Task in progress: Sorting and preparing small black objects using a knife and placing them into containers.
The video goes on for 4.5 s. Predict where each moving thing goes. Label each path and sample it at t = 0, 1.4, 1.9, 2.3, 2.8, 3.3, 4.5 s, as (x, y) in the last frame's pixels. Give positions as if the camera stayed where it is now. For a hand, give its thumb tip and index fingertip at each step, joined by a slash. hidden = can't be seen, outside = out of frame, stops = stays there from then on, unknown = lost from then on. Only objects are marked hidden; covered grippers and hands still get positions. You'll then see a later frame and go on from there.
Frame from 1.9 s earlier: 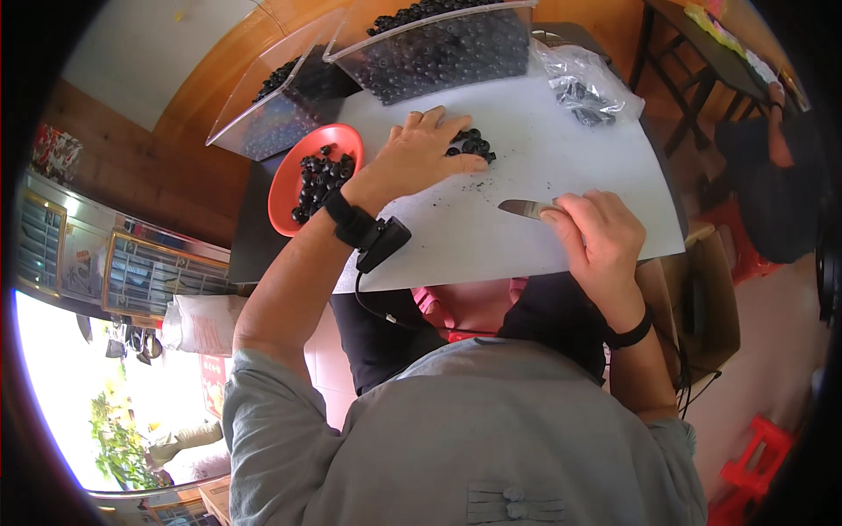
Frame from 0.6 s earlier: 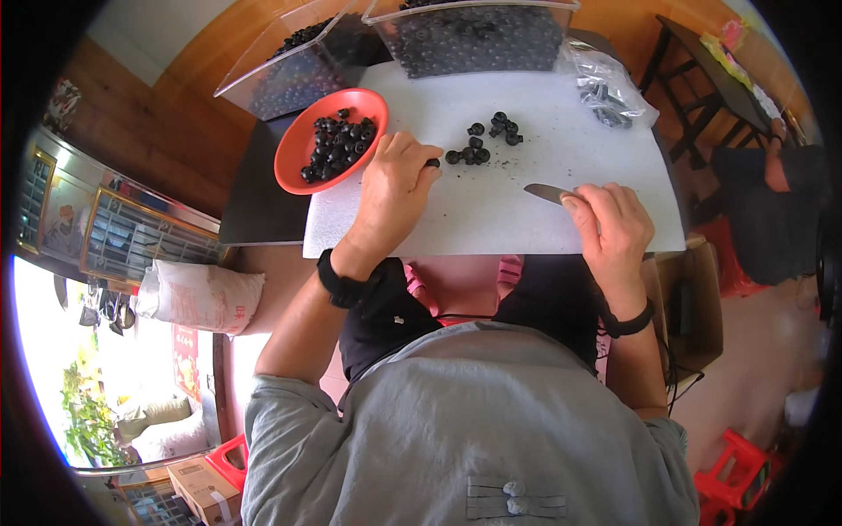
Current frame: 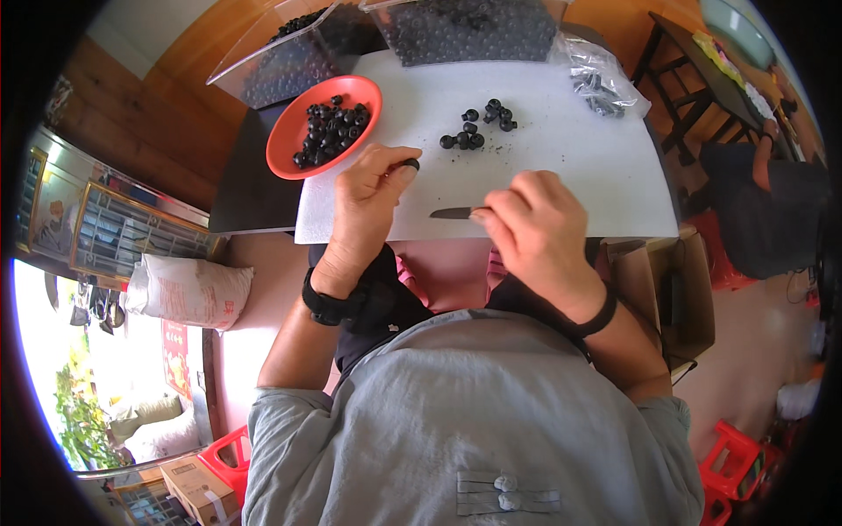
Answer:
small knife: (460, 213) (528, 166) (498, 176) (496, 176) (501, 170) (497, 193) (529, 171)
small black round piece: (410, 164) (465, 172) (466, 175) (464, 176) (465, 173) (457, 169) hidden
left hand: (410, 176)/(417, 161) (458, 173)/(475, 156) (463, 178)/(484, 157) (459, 177)/(481, 160) (460, 175)/(478, 158) (447, 170)/(462, 150) (421, 156)/(422, 145)
right hand: (486, 209)/(502, 210) (543, 172)/(558, 175) (517, 178)/(530, 181) (516, 179)/(530, 183) (522, 176)/(532, 179) (523, 190)/(533, 191) (550, 173)/(564, 178)

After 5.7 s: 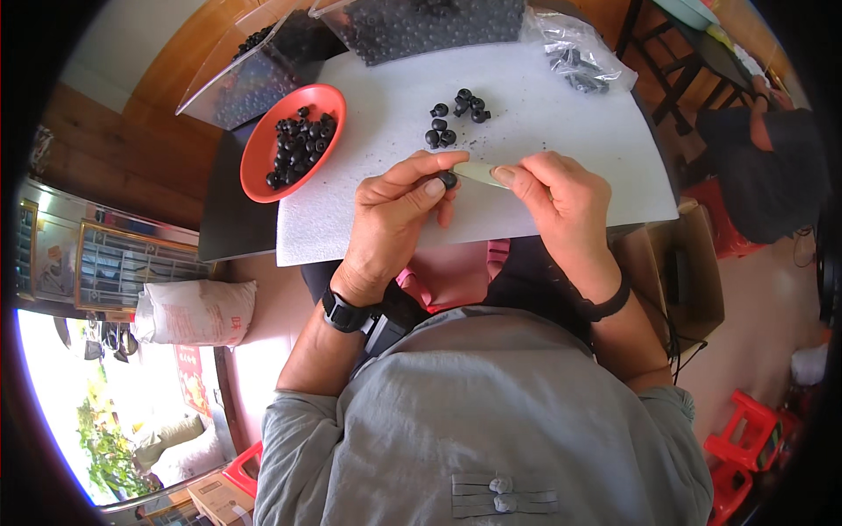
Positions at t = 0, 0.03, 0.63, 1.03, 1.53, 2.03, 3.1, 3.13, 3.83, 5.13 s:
small knife: (483, 172) (482, 173) (481, 175) (479, 186) (482, 184) (484, 185) (493, 158) (491, 160) (486, 170) (478, 183)
small black round piece: (433, 137) (433, 137) (433, 137) (433, 137) (433, 137) (433, 137) (436, 169) (439, 169) (442, 172) (445, 177)
left hand: (442, 184)/(460, 157) (443, 185)/(461, 157) (445, 186)/(466, 159) (446, 185)/(466, 163) (446, 183)/(464, 164) (311, 134)/(313, 112) (433, 176)/(434, 165) (434, 177)/(436, 165) (434, 174)/(450, 154) (443, 181)/(466, 162)
right hand: (499, 170)/(525, 183) (500, 170)/(525, 182) (500, 172)/(524, 184) (501, 177)/(524, 188) (507, 175)/(524, 184) (507, 178)/(524, 184) (517, 165)/(527, 172) (516, 166)/(526, 172) (511, 170)/(525, 176) (502, 180)/(519, 183)

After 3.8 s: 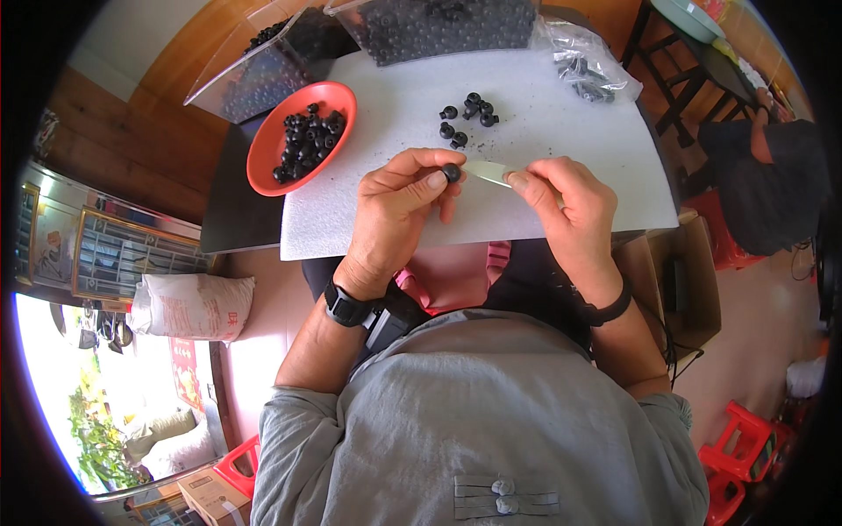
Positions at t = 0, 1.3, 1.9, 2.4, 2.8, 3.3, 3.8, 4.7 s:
small knife: (493, 172) (484, 185) (512, 158) (511, 161) (496, 153) (481, 166) stops
small black round piece: (459, 139) (459, 139) (459, 139) (445, 155) (434, 167) (449, 168) (447, 171) hidden
left hand: (442, 174)/(458, 156) (451, 181)/(473, 164) (326, 137)/(327, 118) (446, 138)/(462, 130) (425, 170)/(434, 154) (446, 172)/(463, 149) (443, 175)/(464, 152) (379, 142)/(386, 125)
right hand: (517, 173)/(531, 180) (508, 183)/(525, 186) (533, 168)/(539, 171) (535, 170)/(539, 170) (520, 159)/(530, 167) (501, 165)/(518, 174) (498, 172)/(517, 176) (509, 172)/(519, 173)

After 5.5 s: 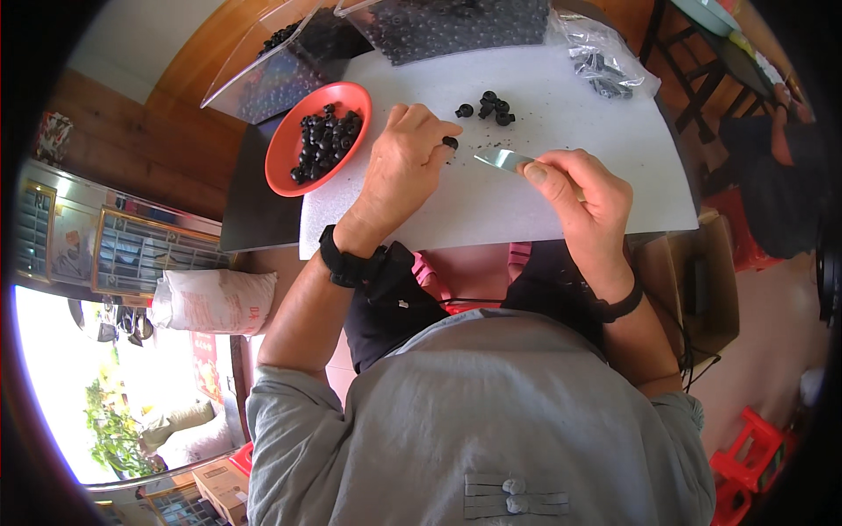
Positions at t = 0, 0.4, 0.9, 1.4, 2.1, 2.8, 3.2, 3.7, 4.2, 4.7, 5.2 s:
small knife: (507, 160) (506, 156) (498, 165) (496, 165) (494, 170) (492, 175) (496, 166) (494, 182) (497, 187) (496, 186) (506, 165)
small black round piece: (450, 142) (447, 141) (463, 171) (463, 170) (461, 171) (460, 170) (462, 171) (467, 171) hidden hidden hidden
small black round piece: (464, 110) (464, 110) (464, 110) (464, 110) (464, 110) (464, 110) (464, 110) (464, 110) (464, 110) (466, 106) (444, 158)
left hand: (443, 147)/(454, 134) (442, 147)/(454, 132) (455, 176)/(468, 155) (460, 177)/(478, 150) (457, 174)/(476, 149) (456, 173)/(474, 153) (455, 174)/(472, 151) (458, 174)/(475, 155) (367, 136)/(370, 119) (464, 113)/(467, 105) (442, 163)/(458, 149)

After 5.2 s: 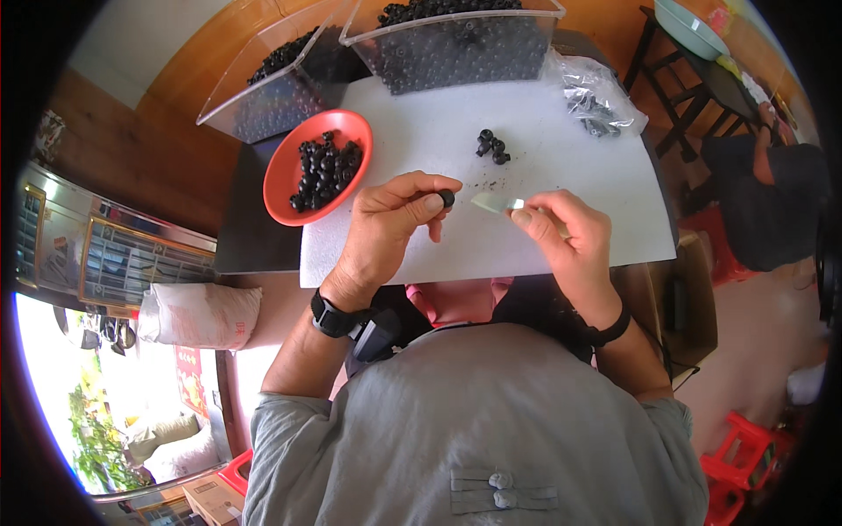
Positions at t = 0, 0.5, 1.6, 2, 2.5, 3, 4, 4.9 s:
small knife: (501, 204) (488, 205) (494, 200) (487, 209) (485, 219) (541, 184) (541, 189) (494, 208)
small black round piece: (482, 149) (482, 149) (482, 149) (482, 149) (482, 149) (482, 149) (463, 183) (464, 209)
left hand: (441, 200)/(456, 187) (451, 214)/(468, 189) (449, 216)/(465, 194) (450, 216)/(466, 194) (454, 218)/(469, 199) (391, 162)/(396, 144) (453, 187)/(459, 177) (458, 213)/(477, 190)
right hand: (519, 210)/(529, 214) (503, 209)/(518, 213) (506, 210)/(522, 213) (504, 211)/(519, 214) (503, 219)/(518, 221) (559, 194)/(569, 197) (556, 199)/(568, 201) (511, 211)/(529, 216)

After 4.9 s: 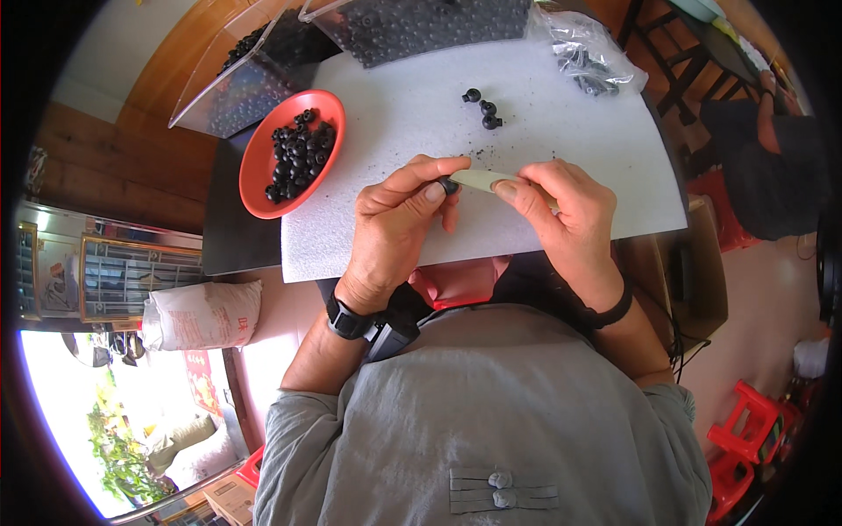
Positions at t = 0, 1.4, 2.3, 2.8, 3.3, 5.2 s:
small knife: (483, 180) (510, 186) (545, 157) (543, 161) (535, 166) (487, 173)
small black round piece: (447, 184) (349, 150) hidden hidden hidden hidden
small black round piece: (492, 122) (492, 122) (477, 132) (412, 174) (414, 167) (452, 179)
left hand: (442, 188)/(462, 161) (351, 165)/(361, 139) (471, 143)/(480, 128) (412, 187)/(401, 164) (410, 173)/(410, 163) (450, 185)/(470, 158)
right hand: (502, 182)/(523, 186) (526, 191)/(542, 189) (567, 166)/(578, 168) (560, 168)/(575, 169) (553, 170)/(571, 172) (506, 176)/(528, 182)

